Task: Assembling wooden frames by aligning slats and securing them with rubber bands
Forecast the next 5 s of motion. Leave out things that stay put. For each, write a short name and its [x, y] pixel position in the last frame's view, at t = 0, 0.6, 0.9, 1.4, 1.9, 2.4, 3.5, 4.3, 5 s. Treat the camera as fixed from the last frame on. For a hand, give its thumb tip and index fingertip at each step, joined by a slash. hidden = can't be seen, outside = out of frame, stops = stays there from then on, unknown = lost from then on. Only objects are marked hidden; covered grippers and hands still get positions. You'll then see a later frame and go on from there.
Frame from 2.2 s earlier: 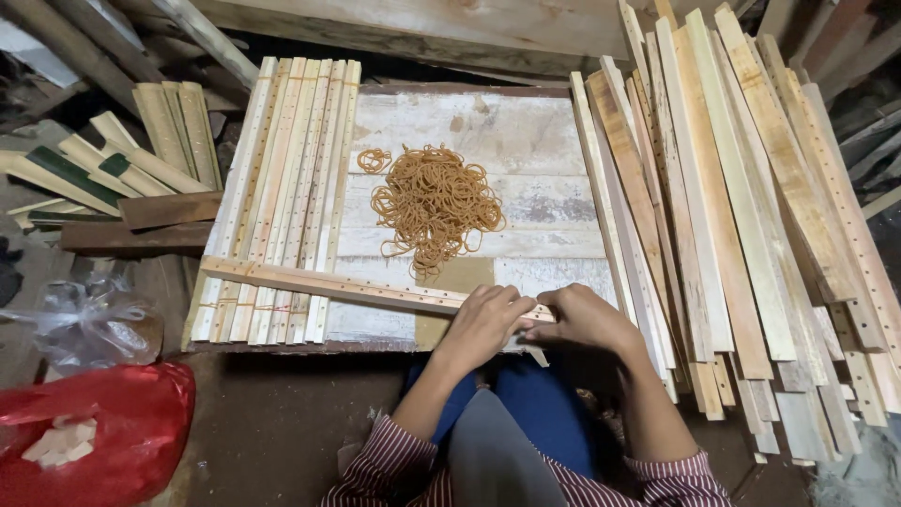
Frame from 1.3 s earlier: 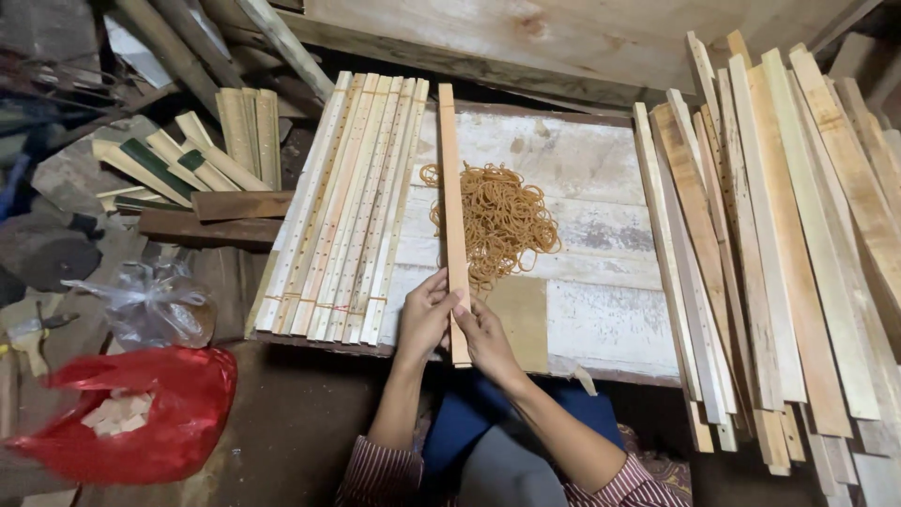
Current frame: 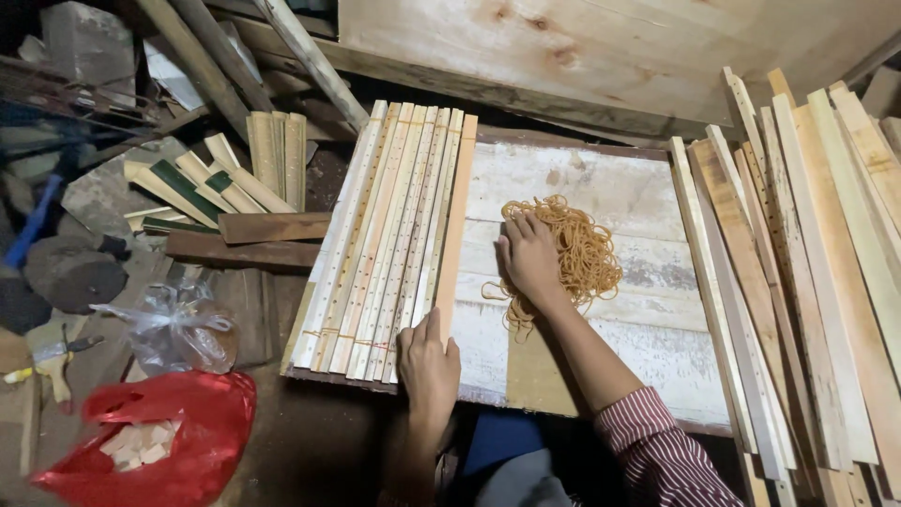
pair of tan and peach drilled slats: [746, 268] [746, 268] [746, 268] [746, 268] [746, 268] [746, 268] [746, 268] [723, 287] [702, 288]
left hand: [450, 341]/[432, 307] [447, 338]/[438, 318] [446, 339]/[438, 318] [570, 348]/[567, 327] [731, 410]/[724, 389] [776, 452]/[751, 474] [727, 423]/[725, 416] [776, 422]/[737, 372] [725, 413]/[709, 379]
right hand: [501, 236]/[507, 222] [492, 280]/[495, 268] [446, 299]/[446, 296] [608, 362]/[601, 352] [740, 459]/[742, 439] [752, 475]/[768, 459] outside/[789, 506] [749, 504]/[761, 479] [773, 469]/[783, 450]

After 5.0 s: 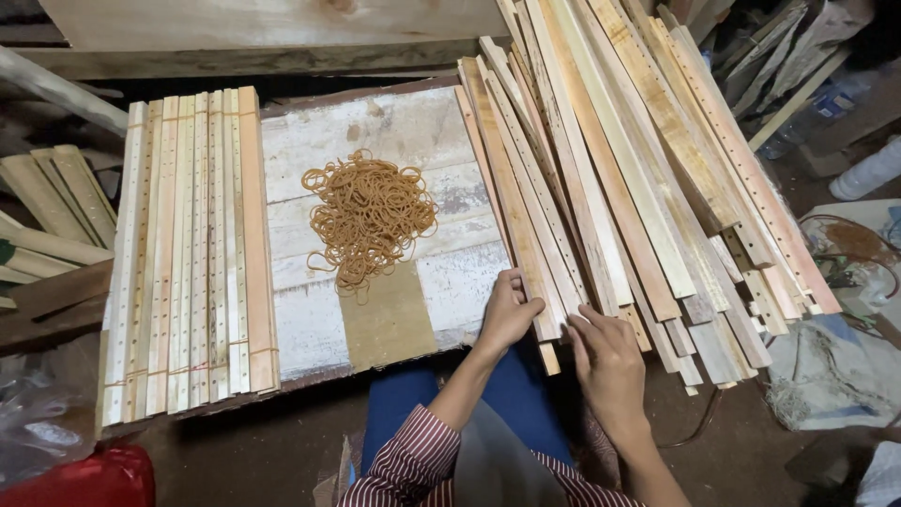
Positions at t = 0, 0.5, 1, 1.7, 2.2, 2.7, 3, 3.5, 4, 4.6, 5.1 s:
pair of tan and peach drilled slats: [510, 194] [516, 198] [518, 198] [517, 199] [519, 200] [519, 199] [518, 202] [516, 202] [514, 203] [516, 207] [475, 222]
pale yellow wooden slat: [629, 137] [629, 137] [621, 144] [613, 136] [612, 139] [616, 136] [614, 139] [614, 138] [596, 145] [576, 154] [576, 154]
left hand: [540, 300]/[527, 275] [550, 310]/[529, 278] [557, 311]/[527, 266] [552, 299]/[532, 265] [555, 291]/[524, 255] [554, 289]/[525, 257] [554, 290]/[524, 258] [547, 294]/[524, 259] [542, 296]/[527, 257] [514, 263]/[520, 256] [492, 316]/[476, 287]
right hand: [570, 333]/[572, 315] [650, 273]/[677, 250] [634, 265]/[651, 238] [631, 245]/[657, 226] [626, 250]/[650, 230] [635, 234]/[648, 226] [682, 247]/[622, 211] [666, 260]/[625, 224] [616, 269]/[618, 221] [529, 293]/[525, 263] [479, 273]/[489, 253]

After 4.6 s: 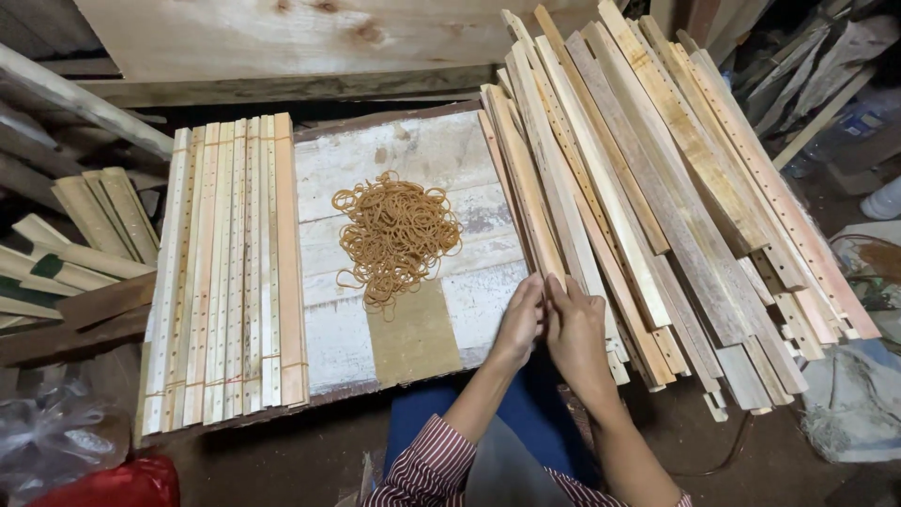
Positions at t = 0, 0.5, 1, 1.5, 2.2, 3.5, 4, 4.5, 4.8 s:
pair of tan and peach drilled slats: [538, 225] [495, 241] [392, 304] [315, 329] [314, 333] [304, 335] [304, 336] [313, 335] [313, 333]
left hand: [536, 280]/[542, 273] [514, 333]/[498, 303] [266, 394]/[287, 356] [208, 368]/[214, 350] [454, 309]/[450, 285] [452, 309]/[444, 290] [451, 310]/[445, 290] [454, 310]/[449, 278] [450, 308]/[446, 282]
right hand: [551, 311]/[547, 280] [502, 290]/[512, 270] [468, 256]/[477, 238] [473, 272]/[486, 258] [475, 281]/[483, 268] [457, 225]/[440, 226] [484, 292]/[497, 258] [451, 354]/[463, 313] [559, 322]/[539, 320]

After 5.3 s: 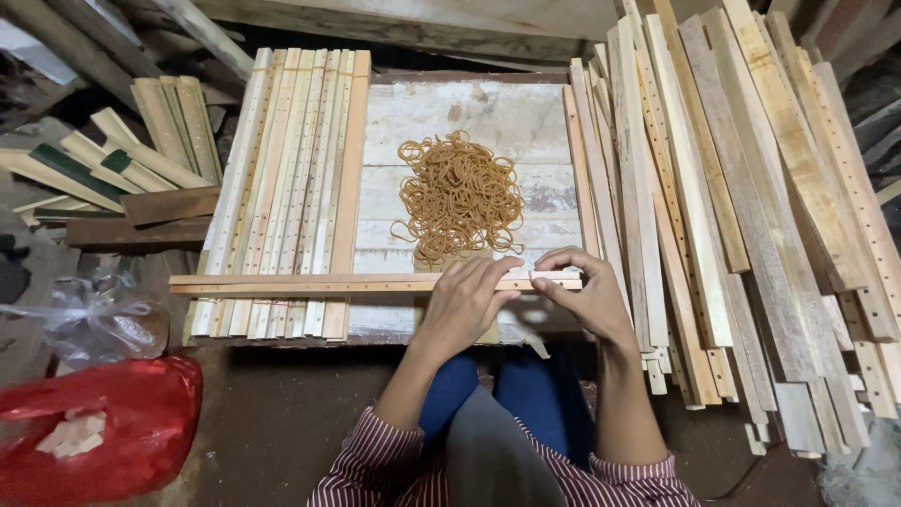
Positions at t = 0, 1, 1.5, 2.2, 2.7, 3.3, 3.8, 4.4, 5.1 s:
pair of tan and peach drilled slats: [376, 283] [359, 295] [452, 194] [361, 268] [345, 267] [344, 272] [341, 270] [347, 275] [360, 274]
left hand: [520, 294]/[520, 262] [484, 326]/[478, 351] [477, 280]/[458, 262] [292, 298]/[304, 270] [396, 269]/[396, 228] [477, 289]/[468, 262] [526, 257]/[521, 257] [494, 295]/[490, 257] [499, 284]/[507, 251]
right hand: [532, 288]/[537, 269] [516, 325]/[516, 307] [502, 293]/[478, 290] [560, 236]/[581, 228] [536, 254]/[540, 247] [517, 245]/[524, 248] [538, 255]/[539, 257] [552, 285]/[564, 257] [468, 338]/[473, 323]

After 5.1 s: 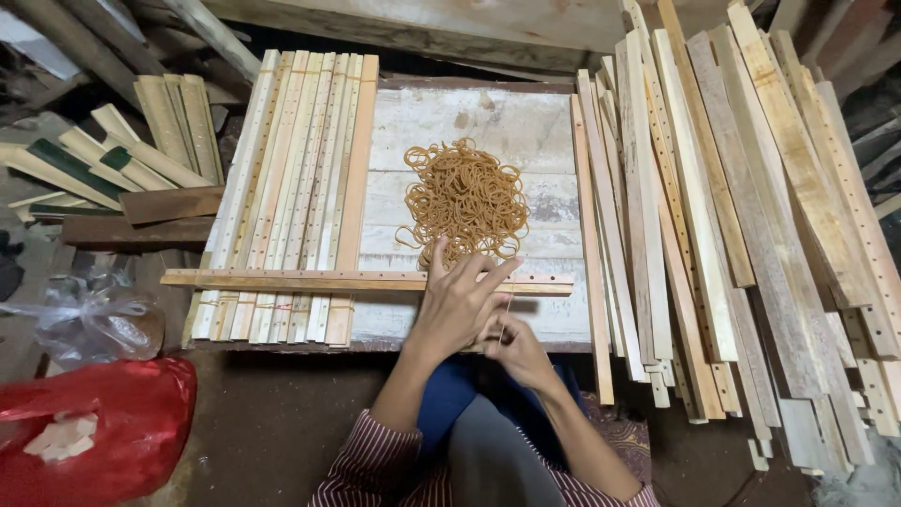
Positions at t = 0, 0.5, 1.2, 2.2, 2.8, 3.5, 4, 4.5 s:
pair of tan and peach drilled slats: [369, 282] [367, 288] [365, 298] [416, 208] [378, 185] [376, 190] [379, 197] [379, 197]
left hand: [508, 296]/[518, 262] [511, 308]/[519, 285] [512, 334]/[511, 309] [415, 291]/[412, 262] [384, 315]/[362, 286] [408, 307]/[390, 276] [523, 321]/[518, 325] [587, 383]/[588, 363]
right hand: [474, 349]/[479, 333] [575, 309]/[563, 277] [534, 342]/[525, 298] [422, 284]/[423, 259] [370, 275]/[378, 276] [442, 246]/[436, 228] [534, 305]/[529, 296] [620, 342]/[616, 304]

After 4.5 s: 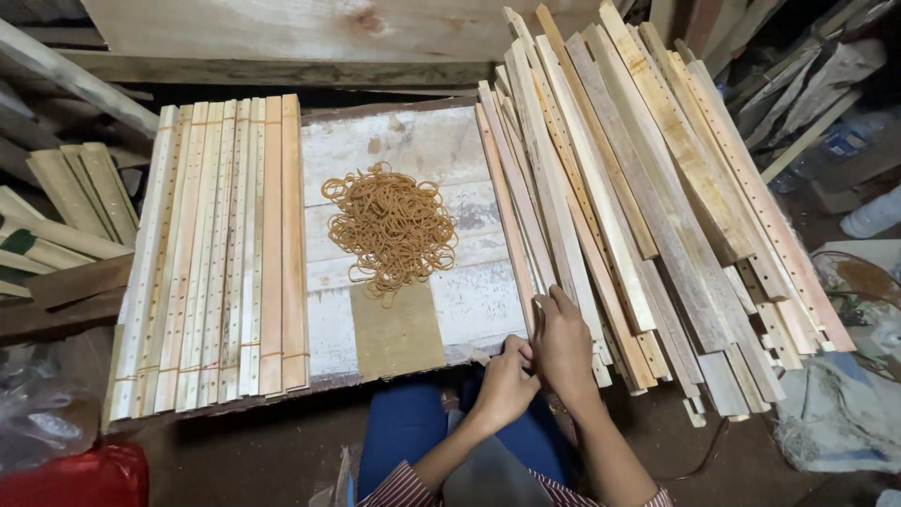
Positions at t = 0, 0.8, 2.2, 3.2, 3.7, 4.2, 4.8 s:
pair of orange and grey drilled slats: [527, 239] [509, 236] [373, 279] [335, 315] [332, 316] [317, 322] [317, 319]
left hand: [531, 378]/[529, 358] [525, 366]/[521, 336] [192, 370]/[198, 325] [448, 307]/[438, 270] [451, 303]/[445, 284] stops
right hand: [552, 332]/[541, 296] [518, 317]/[533, 284] [501, 233]/[569, 216] [472, 283]/[513, 263] [468, 289]/[507, 266] [449, 264]/[447, 255] [416, 240]/[427, 235]

